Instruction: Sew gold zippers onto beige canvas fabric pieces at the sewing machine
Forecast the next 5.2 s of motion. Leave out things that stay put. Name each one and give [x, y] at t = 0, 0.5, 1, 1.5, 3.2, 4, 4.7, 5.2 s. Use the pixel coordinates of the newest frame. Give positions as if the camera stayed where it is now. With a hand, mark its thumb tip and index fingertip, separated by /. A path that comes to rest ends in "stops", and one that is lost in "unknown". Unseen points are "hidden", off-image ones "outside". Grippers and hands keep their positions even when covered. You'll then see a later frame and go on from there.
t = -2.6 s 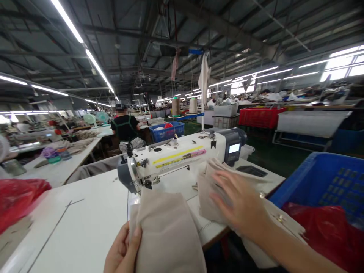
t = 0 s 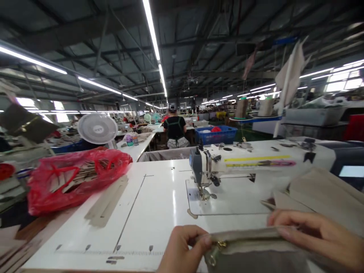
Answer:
beige fabric piece with gold zipper: [256, 252] [245, 246] [250, 237] [239, 228] [230, 219] hidden [233, 222] [237, 223]
slotted beige zipper facing strip: hidden hidden hidden hidden [134, 195] [147, 214] [165, 227] [166, 234]
stack of slotted beige strips: [108, 200] [108, 200] [108, 200] [108, 200] [108, 200] [114, 201] [131, 196] [131, 196]
right hand: [272, 224]/[275, 235] [206, 203]/[208, 208] [249, 210]/[257, 214] [245, 202]/[247, 205] [225, 227]/[217, 207] unknown

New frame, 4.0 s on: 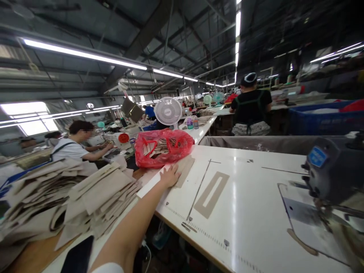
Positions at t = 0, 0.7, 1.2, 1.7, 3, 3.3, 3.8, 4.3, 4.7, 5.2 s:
slotted beige zipper facing strip: [212, 194] [239, 221] [238, 227] outside outside outside outside outside outside [341, 272]
left hand: [182, 173]/[178, 166] [259, 272]/[261, 217] [238, 232]/[257, 226] [325, 247]/[360, 246] [324, 246]/[359, 249] [335, 247]/[361, 247] [333, 239]/[350, 240] [330, 231]/[351, 230] [332, 228]/[350, 227] [325, 223]/[350, 225]

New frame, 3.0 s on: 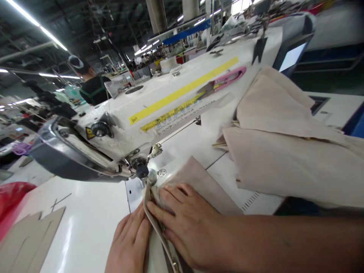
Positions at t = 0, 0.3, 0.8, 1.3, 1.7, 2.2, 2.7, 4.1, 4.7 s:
beige fabric piece with gold zipper: [196, 201] [197, 207] [190, 206] [188, 201] [185, 196] [185, 192] [184, 197] [180, 194] [176, 179]
slotted beige zipper facing strip: [165, 239] [167, 242] [177, 234] [178, 224] [175, 220] [172, 218] [171, 214] [166, 196] [161, 190]
left hand: [145, 236]/[157, 210] [145, 233]/[156, 209] [144, 225]/[155, 205] [146, 211]/[155, 194] [145, 208]/[153, 191] [140, 210]/[152, 191] [144, 202]/[155, 191] [159, 231]/[161, 218] [143, 209]/[154, 197]
right hand: [160, 232]/[148, 205] [166, 230]/[152, 201] [172, 219]/[149, 202] [168, 204]/[151, 189] [167, 203]/[150, 187] [163, 205]/[145, 185] [161, 202]/[147, 186] [176, 250]/[162, 253] [163, 224]/[159, 224]

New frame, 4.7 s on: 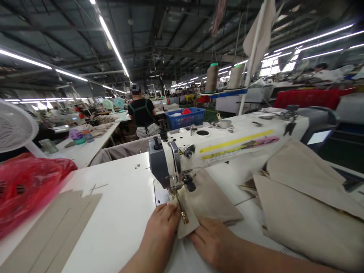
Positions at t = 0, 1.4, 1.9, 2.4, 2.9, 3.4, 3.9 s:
beige fabric piece with gold zipper: [208, 201] [203, 190] [205, 191] [203, 190] [201, 189] [200, 184] [199, 184]
slotted beige zipper facing strip: [183, 209] [174, 195] [177, 197] [178, 198] [180, 199] [179, 195] [178, 195]
left hand: [175, 216]/[184, 211] [185, 236]/[187, 216] [185, 230]/[186, 227] [179, 232]/[179, 231] [176, 224]/[184, 218] [176, 208]/[183, 203] [175, 206]/[180, 203]
right hand: [192, 237]/[186, 238] [183, 196]/[178, 197] [185, 194]/[182, 198] unknown

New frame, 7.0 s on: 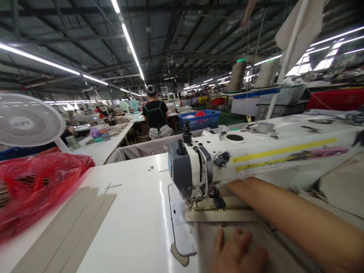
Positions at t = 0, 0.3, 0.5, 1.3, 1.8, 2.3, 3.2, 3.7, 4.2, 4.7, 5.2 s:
beige fabric piece with gold zipper: [239, 239] [238, 264] [234, 262] [236, 243] [234, 246] [232, 243] [228, 234] [222, 254] outside outside outside
slotted beige zipper facing strip: [222, 210] [222, 213] [226, 207] [229, 204] [228, 200] [227, 199] [229, 199] [225, 213] [220, 235] [231, 230] [232, 228]
left hand: [257, 272]/[256, 253] [187, 223]/[194, 219] [186, 216]/[194, 217] [188, 219]/[191, 220] [189, 213]/[191, 217] stops

